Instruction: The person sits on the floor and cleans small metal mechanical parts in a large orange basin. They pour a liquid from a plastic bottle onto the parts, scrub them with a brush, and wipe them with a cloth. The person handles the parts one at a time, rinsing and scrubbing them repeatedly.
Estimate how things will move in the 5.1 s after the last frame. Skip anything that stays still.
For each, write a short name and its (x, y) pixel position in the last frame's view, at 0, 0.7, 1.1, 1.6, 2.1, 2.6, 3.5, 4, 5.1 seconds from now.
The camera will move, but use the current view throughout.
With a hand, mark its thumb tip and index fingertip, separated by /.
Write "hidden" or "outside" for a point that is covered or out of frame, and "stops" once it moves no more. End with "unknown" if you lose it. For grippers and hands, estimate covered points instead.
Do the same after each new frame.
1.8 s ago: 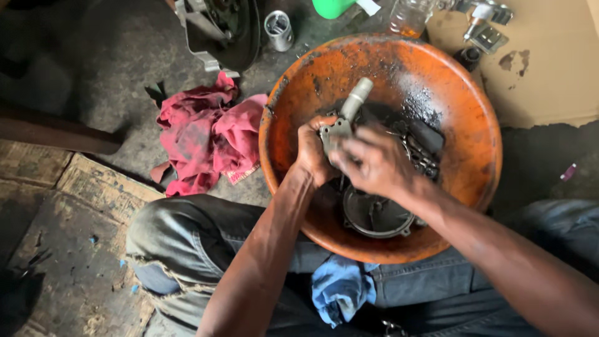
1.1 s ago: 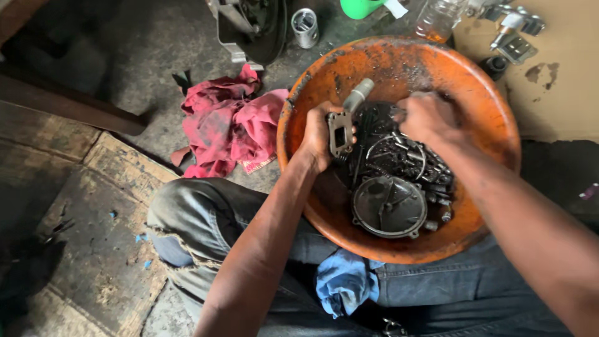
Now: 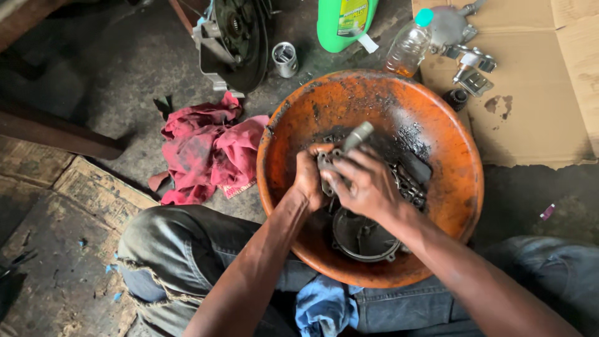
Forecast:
metal pipe with square flange: (339, 155) (337, 164) (334, 165) (331, 150) (323, 144) (322, 144) (332, 148) (331, 144) (343, 154)
small silvery scrubbing brush: hidden (356, 140) (354, 143) hidden hidden hidden (385, 125) (339, 161) (353, 147)
left hand: (325, 142)/(338, 147) (328, 139)/(346, 147) (324, 147)/(340, 154) (313, 132)/(338, 141) (307, 143)/(334, 135) (308, 140)/(333, 133) (323, 130)/(337, 144) (322, 139)/(340, 145) (338, 138)/(339, 149)
right hand: (326, 182)/(326, 171) (347, 150)/(347, 141) (353, 147)/(355, 142) (385, 156)/(378, 143) (333, 176)/(332, 164) (335, 181)/(334, 168) (378, 139)/(381, 128) (337, 163)/(345, 155) (353, 156)/(361, 148)

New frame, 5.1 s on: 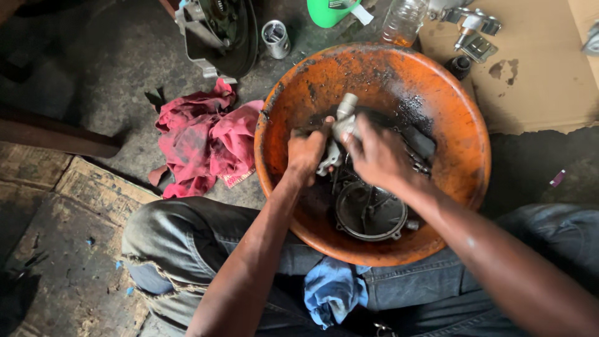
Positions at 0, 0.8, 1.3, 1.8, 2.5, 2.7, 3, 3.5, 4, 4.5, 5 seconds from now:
metal pipe with square flange: (337, 136) (329, 127) (335, 119) (336, 131) (331, 143) (332, 138) (341, 137) (339, 138) (325, 130) (365, 113) (334, 130)
small silvery scrubbing brush: (346, 128) (375, 115) (336, 138) (346, 132) (372, 113) (342, 149) (336, 160) (346, 159) (385, 147) (366, 163) (366, 163)
left hand: (330, 120)/(332, 132) (331, 147)/(328, 118) (326, 126)/(336, 111) (325, 131)/(326, 116) (316, 121)/(329, 123) (320, 122)/(336, 126) (325, 125)/(342, 127) (322, 119)/(338, 127) (329, 112)/(329, 114) (367, 124)/(366, 97) (332, 85)/(341, 104)
right hand: (346, 137)/(355, 129) (387, 128)/(380, 100) (339, 153)/(340, 141) (345, 147)/(354, 144) (376, 119)/(380, 112) (352, 158)/(353, 146) (330, 155)/(338, 143) (349, 160)/(353, 149) (397, 157)/(382, 142) (414, 119)/(409, 106) outside/(422, 11)

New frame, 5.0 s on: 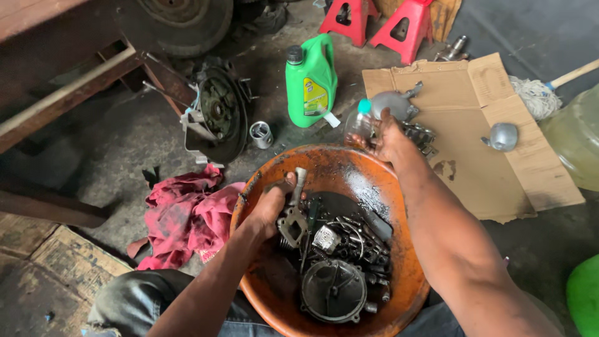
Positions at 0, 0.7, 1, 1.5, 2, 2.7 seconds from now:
metal pipe with square flange: (294, 212) (321, 219) (317, 219) (323, 218) stops
clear plastic bottle with teal cap: (360, 125) (409, 150) (413, 150) (419, 152) (426, 149) (425, 148)
left hand: (292, 175)/(301, 190) (327, 198)/(337, 198) (322, 189)/(334, 195) (324, 201)/(336, 197) (332, 203)/(338, 201) (333, 203)/(335, 198)
right hand: (389, 109)/(368, 121) (410, 145)/(409, 149) (412, 137)/(410, 144) (410, 145)/(412, 159) (418, 167)/(420, 151) (417, 170)/(420, 147)

